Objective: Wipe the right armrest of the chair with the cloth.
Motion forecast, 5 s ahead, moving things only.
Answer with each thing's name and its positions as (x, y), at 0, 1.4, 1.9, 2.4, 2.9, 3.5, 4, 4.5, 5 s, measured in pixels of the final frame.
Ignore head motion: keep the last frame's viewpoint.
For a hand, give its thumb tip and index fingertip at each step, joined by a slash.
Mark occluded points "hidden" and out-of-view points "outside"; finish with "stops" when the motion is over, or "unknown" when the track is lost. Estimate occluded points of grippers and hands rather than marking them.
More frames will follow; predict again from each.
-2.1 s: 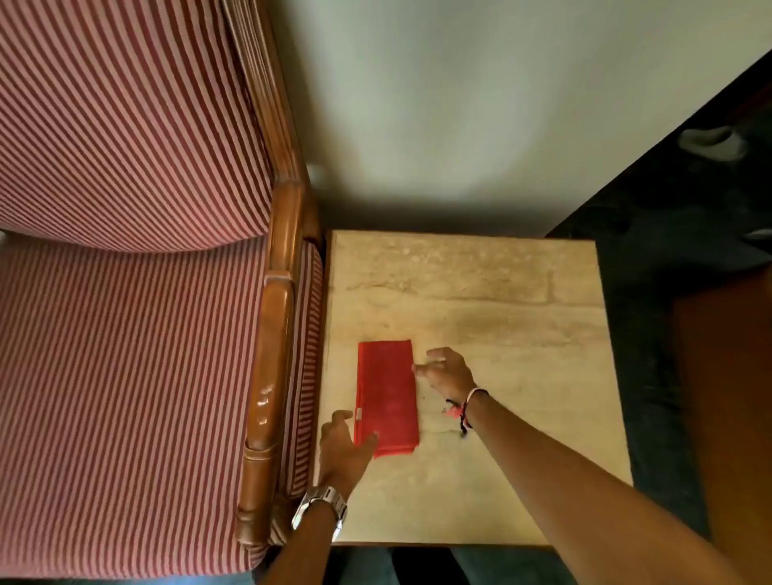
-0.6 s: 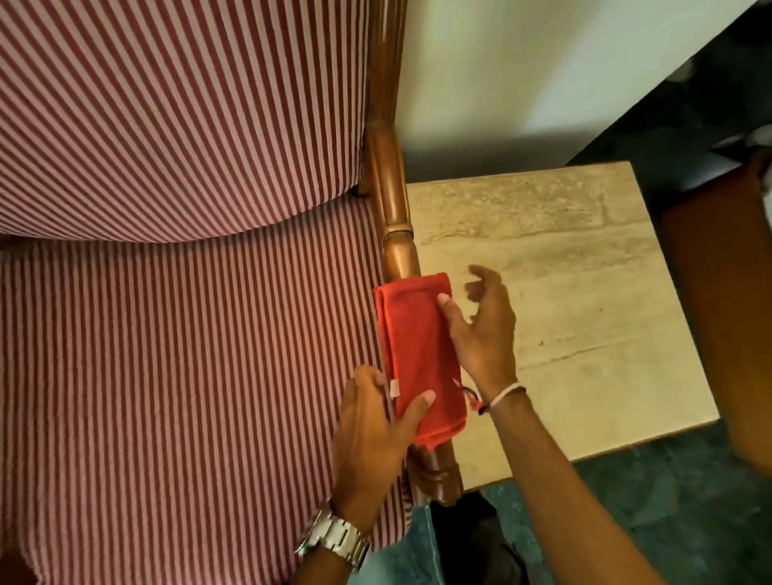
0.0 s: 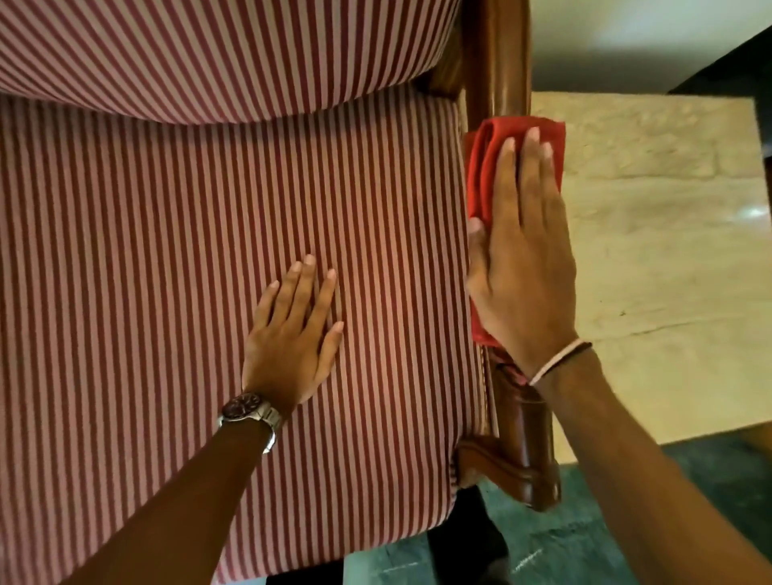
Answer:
folded red cloth: (516, 232) (512, 236) (512, 169) (509, 166) (505, 174) (509, 157) (507, 144) (511, 168) (512, 172)
right hand: (482, 219)/(520, 153) (439, 241)/(495, 151) (480, 151)/(510, 81) (477, 148)/(515, 76) (472, 148)/(511, 86) (472, 138)/(514, 67) (470, 136)/(522, 57) (471, 154)/(530, 82) (475, 167)/(521, 90)

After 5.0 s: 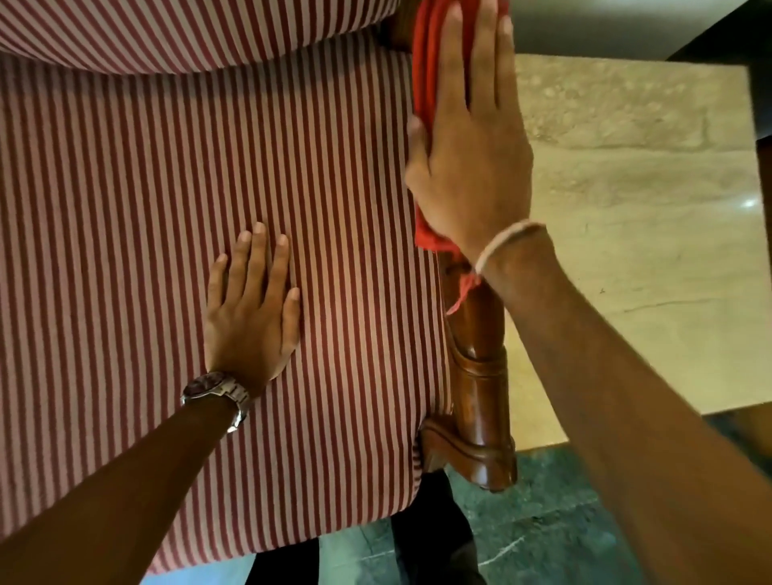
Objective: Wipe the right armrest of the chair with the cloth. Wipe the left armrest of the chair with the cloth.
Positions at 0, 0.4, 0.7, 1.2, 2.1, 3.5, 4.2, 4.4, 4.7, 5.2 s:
folded red cloth: (464, 118) (469, 231) (478, 272) (477, 286) outside outside outside outside outside outside
left hand: (288, 287)/(272, 238) (290, 289)/(271, 239) (290, 290)/(271, 239) (466, 286)/(448, 301) outside outside outside outside outside outside
right hand: (424, 113)/(473, 23) (428, 227)/(462, 134) (433, 268)/(471, 184) (525, 201)/(516, 190) outside/(34, 147) (32, 332)/(51, 265) (37, 332)/(54, 266) (30, 331)/(49, 265) stops

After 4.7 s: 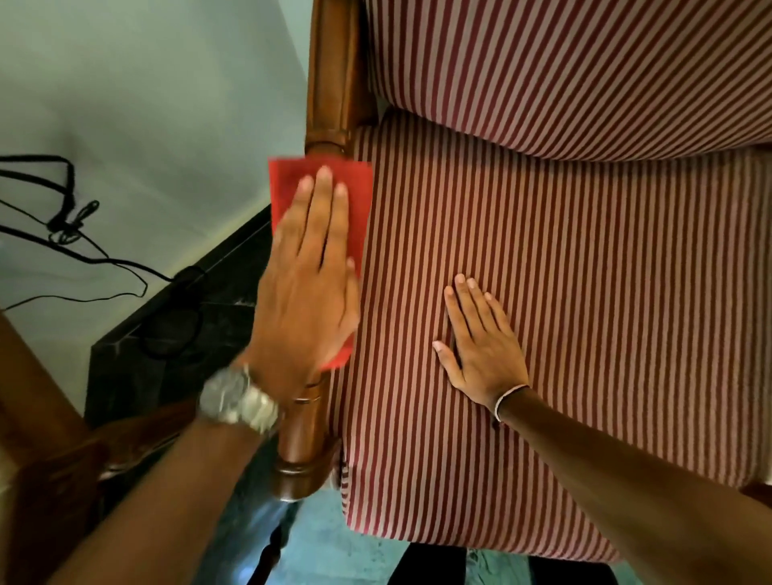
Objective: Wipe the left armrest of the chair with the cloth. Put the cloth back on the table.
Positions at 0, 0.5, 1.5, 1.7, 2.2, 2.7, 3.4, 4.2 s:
folded red cloth: (316, 263) (324, 223) (312, 295) (311, 314) (318, 313) (610, 315) outside outside
left hand: (348, 257)/(331, 186) (358, 228)/(354, 146) (345, 297)/(322, 232) (347, 310)/(308, 240) (302, 346)/(279, 358) (612, 360)/(573, 363) outside outside
right hand: (438, 335)/(453, 288) (439, 336)/(453, 288) (437, 339)/(452, 290) (423, 331)/(440, 289) (321, 299)/(346, 252) (616, 292)/(641, 245) outside outside

